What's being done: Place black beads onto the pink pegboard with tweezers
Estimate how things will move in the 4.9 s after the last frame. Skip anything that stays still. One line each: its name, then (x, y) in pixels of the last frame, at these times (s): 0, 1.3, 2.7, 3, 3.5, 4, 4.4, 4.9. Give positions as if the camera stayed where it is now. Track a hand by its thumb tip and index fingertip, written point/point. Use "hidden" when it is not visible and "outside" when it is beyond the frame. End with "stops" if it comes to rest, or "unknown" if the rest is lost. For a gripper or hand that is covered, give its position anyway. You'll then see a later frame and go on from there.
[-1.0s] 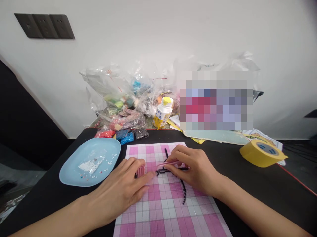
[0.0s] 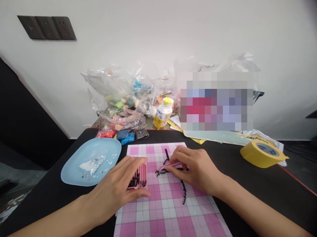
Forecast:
small pink tray of black beads: (138, 176) (139, 183) stops
pink tweezers: (170, 165) (154, 175) (165, 168) (165, 168) (166, 163) (156, 174) (154, 176) (154, 176)
left hand: (150, 193)/(149, 162) (154, 209)/(149, 160) (142, 187)/(155, 177) (143, 186)/(156, 175) (149, 192)/(152, 166) (155, 203)/(150, 158) stops
right hand: (166, 166)/(171, 165) (162, 175)/(154, 173) (166, 167)/(165, 168) (166, 166)/(164, 168) (167, 165)/(165, 162) (163, 175)/(157, 172) (162, 176)/(157, 175) (162, 176)/(156, 175)

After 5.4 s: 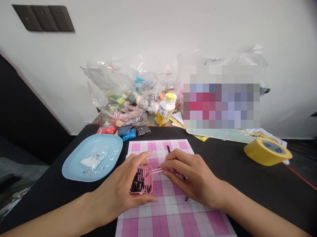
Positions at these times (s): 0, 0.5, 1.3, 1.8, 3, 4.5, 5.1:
pink tweezers: (159, 170) (166, 165) (166, 165) (167, 166) (168, 162) (173, 161) (171, 161)
left hand: (156, 198)/(152, 154) (149, 187)/(154, 172) (145, 185)/(155, 175) (145, 183)/(156, 174) (145, 184)/(155, 174) (151, 184)/(152, 164) (151, 184)/(151, 163)
right hand: (166, 170)/(160, 169) (166, 166)/(167, 164) (165, 166)/(168, 165) (164, 166)/(168, 165) (166, 164)/(167, 163) (167, 160)/(173, 162) (166, 161)/(170, 163)

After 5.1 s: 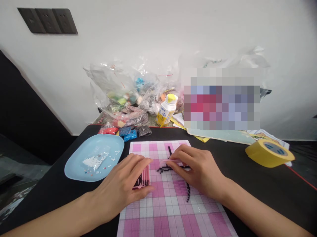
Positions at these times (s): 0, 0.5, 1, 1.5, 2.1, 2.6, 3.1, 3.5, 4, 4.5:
pink tweezers: (173, 161) (170, 163) (169, 165) (169, 164) (168, 164) (168, 165) (168, 166) (168, 165) (168, 166) (167, 169)
left hand: (154, 184)/(154, 163) (154, 185)/(154, 163) (154, 185)/(154, 164) (154, 185)/(153, 164) (155, 185)/(154, 164) (154, 186)/(154, 163) (156, 195)/(153, 163) (146, 182)/(151, 162) (149, 180)/(150, 159) (152, 181)/(149, 159)
right hand: (168, 161)/(171, 163) (167, 163)/(169, 163) (167, 165)/(168, 164) (167, 164)/(170, 165) (166, 165)/(168, 163) (166, 167)/(167, 166) (166, 167)/(166, 166) (167, 164)/(169, 165) (166, 168)/(166, 167) (165, 171)/(166, 169)

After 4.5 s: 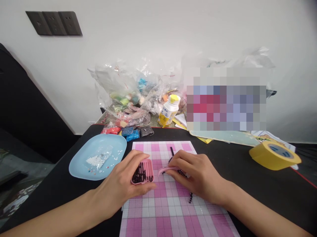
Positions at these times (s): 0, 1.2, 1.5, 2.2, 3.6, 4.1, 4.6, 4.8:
small pink tray of black beads: (143, 172) (146, 179) stops
pink tweezers: (169, 169) (161, 171) (162, 171) (162, 172) (172, 162) (172, 165) (173, 161) (172, 164)
left hand: (154, 180)/(151, 159) (156, 193)/(156, 157) (155, 194)/(156, 157) (157, 194)/(156, 157) (146, 184)/(158, 162) (150, 185)/(155, 172) (148, 184)/(155, 177) (148, 183)/(156, 176)
right hand: (168, 170)/(168, 169) (166, 173)/(163, 171) (166, 173)/(163, 170) (166, 174)/(163, 171) (174, 163)/(173, 162) (172, 164)/(175, 164) (173, 162)/(175, 161) (171, 163)/(174, 164)

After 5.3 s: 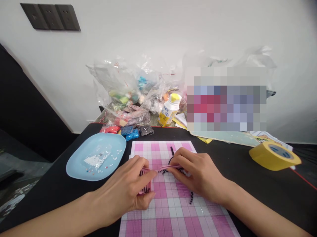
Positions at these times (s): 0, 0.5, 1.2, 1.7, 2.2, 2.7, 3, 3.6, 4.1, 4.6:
pink tweezers: (169, 167) (170, 165) (170, 166) (169, 168) (170, 168) (170, 165) (168, 168) (160, 177) (160, 178) (169, 164)
left hand: (148, 183)/(156, 178) (153, 187)/(156, 177) (148, 179)/(156, 177) (147, 179)/(157, 179) (147, 181)/(158, 178) (148, 182)/(157, 175) (154, 192)/(158, 159) (161, 207)/(159, 155) (157, 207)/(159, 156) (148, 180)/(157, 172)
right hand: (169, 166)/(172, 167) (171, 165)/(172, 165) (171, 166)/(172, 166) (170, 167)/(173, 169) (169, 168)/(171, 168) (170, 166)/(171, 165) (170, 169)/(170, 166) (165, 180)/(161, 176) (165, 178)/(161, 175) (172, 164)/(172, 165)

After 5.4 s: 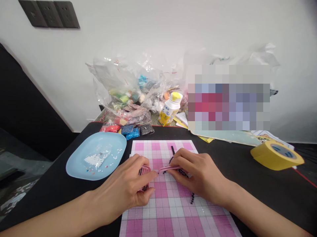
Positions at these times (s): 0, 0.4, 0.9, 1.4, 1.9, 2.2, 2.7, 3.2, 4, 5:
pink tweezers: (169, 169) (169, 169) (171, 164) (162, 174) (159, 176) (166, 168) (168, 169) (168, 169) (169, 168) (160, 179)
left hand: (146, 180)/(156, 181) (145, 180)/(157, 178) (146, 182)/(156, 169) (157, 202)/(159, 155) (158, 204)/(160, 155) (151, 185)/(159, 157) (146, 181)/(155, 178) (146, 182)/(156, 180) (146, 183)/(156, 171) (155, 198)/(158, 156)
right hand: (170, 168)/(172, 169) (170, 167)/(172, 168) (172, 166)/(173, 163) (167, 176)/(163, 172) (165, 179)/(160, 174) (170, 170)/(167, 167) (170, 168)/(172, 168) (169, 169)/(171, 169) (171, 170)/(170, 166) (166, 180)/(161, 177)

